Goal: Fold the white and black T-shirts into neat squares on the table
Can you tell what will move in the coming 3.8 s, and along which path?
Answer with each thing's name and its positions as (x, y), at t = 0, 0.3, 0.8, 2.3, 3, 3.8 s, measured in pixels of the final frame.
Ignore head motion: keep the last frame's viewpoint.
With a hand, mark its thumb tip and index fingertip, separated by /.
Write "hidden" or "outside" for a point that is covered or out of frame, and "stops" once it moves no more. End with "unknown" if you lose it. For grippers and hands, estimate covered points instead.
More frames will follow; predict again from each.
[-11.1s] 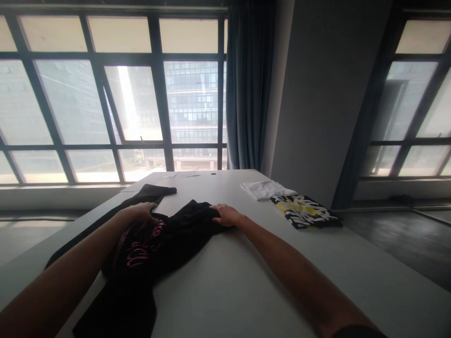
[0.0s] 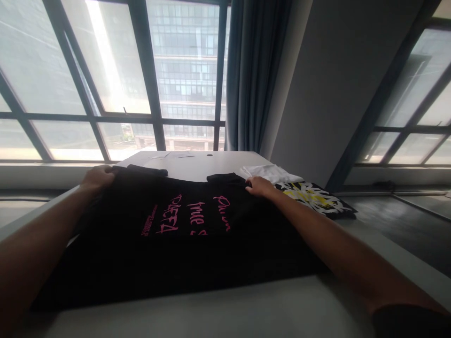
left hand: (119, 173)/(114, 171) (117, 175)/(118, 171) (106, 182)/(111, 177) (93, 189)/(97, 189) (92, 224)/(94, 224) (112, 226)/(115, 216)
right hand: (246, 189)/(246, 184) (236, 182)/(233, 177) (243, 169)/(241, 169) (260, 190)/(250, 187) (255, 212)/(268, 219) (268, 205)/(272, 205)

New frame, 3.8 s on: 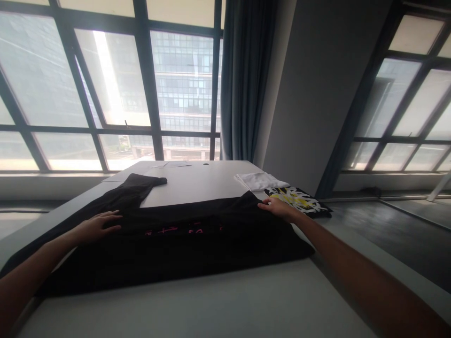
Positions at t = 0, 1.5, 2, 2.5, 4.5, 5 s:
black T-shirt with pink lettering: (180, 241) (194, 240) (193, 242) (204, 242) (232, 216) (229, 237)
left hand: (118, 227)/(120, 219) (248, 199)/(245, 197) (245, 195)/(242, 196) (260, 189)/(256, 189) (203, 144)/(206, 146) (187, 177)/(187, 175)
right hand: (255, 206)/(259, 206) (265, 223)/(266, 217) (272, 226)/(268, 221) (270, 225)/(278, 210) (245, 160)/(238, 156) (234, 185)/(231, 180)

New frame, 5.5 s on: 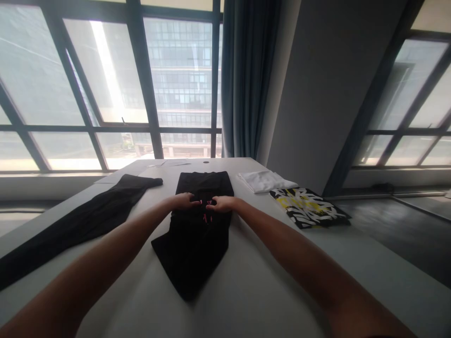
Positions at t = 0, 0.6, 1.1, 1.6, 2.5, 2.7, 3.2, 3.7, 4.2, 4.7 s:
black T-shirt with pink lettering: (199, 223) (199, 223) (206, 248) (206, 260) (211, 269) (210, 269) (213, 251) (211, 264) (205, 233) (205, 235)
left hand: (199, 204)/(194, 198) (176, 220)/(173, 222) (163, 290)/(172, 251) (158, 312)/(173, 285) outside/(173, 333) outside (162, 277)/(181, 263) (156, 286)/(173, 279) (168, 242)/(167, 245) (162, 255)/(163, 226)
right hand: (204, 218)/(206, 204) (233, 231)/(221, 224) (254, 258)/(245, 259) (267, 284)/(254, 283) (247, 304)/(239, 310) (250, 303)/(245, 302) (260, 255)/(241, 245) (265, 271)/(257, 267) (239, 229)/(244, 231) (249, 241)/(249, 230)

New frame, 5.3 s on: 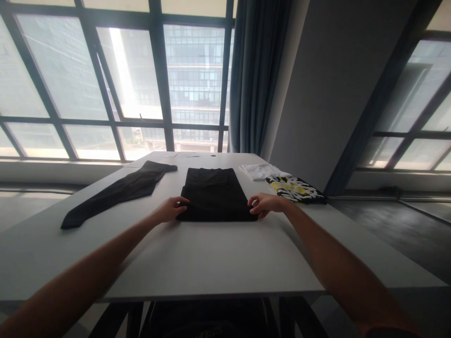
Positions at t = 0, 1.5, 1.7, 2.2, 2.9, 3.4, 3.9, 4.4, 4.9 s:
black T-shirt with pink lettering: (214, 196) (216, 213) (217, 214) (215, 209) (215, 210) (215, 210) (215, 210) (216, 209) (213, 193)
left hand: (189, 208)/(188, 204) (182, 219)/(185, 218) (187, 204)/(183, 197) (185, 196)/(185, 192) (207, 213)/(210, 205) (197, 212)/(197, 201) (174, 222)/(189, 209) (186, 217)/(195, 209) (186, 191)/(185, 190)
right hand: (248, 213)/(249, 207) (248, 214)/(251, 214) (239, 201)/(243, 197) (241, 190)/(240, 186) (228, 202)/(226, 193) (228, 208)/(229, 198) (253, 213)/(242, 199) (245, 207)/(238, 206) (239, 192)/(240, 191)

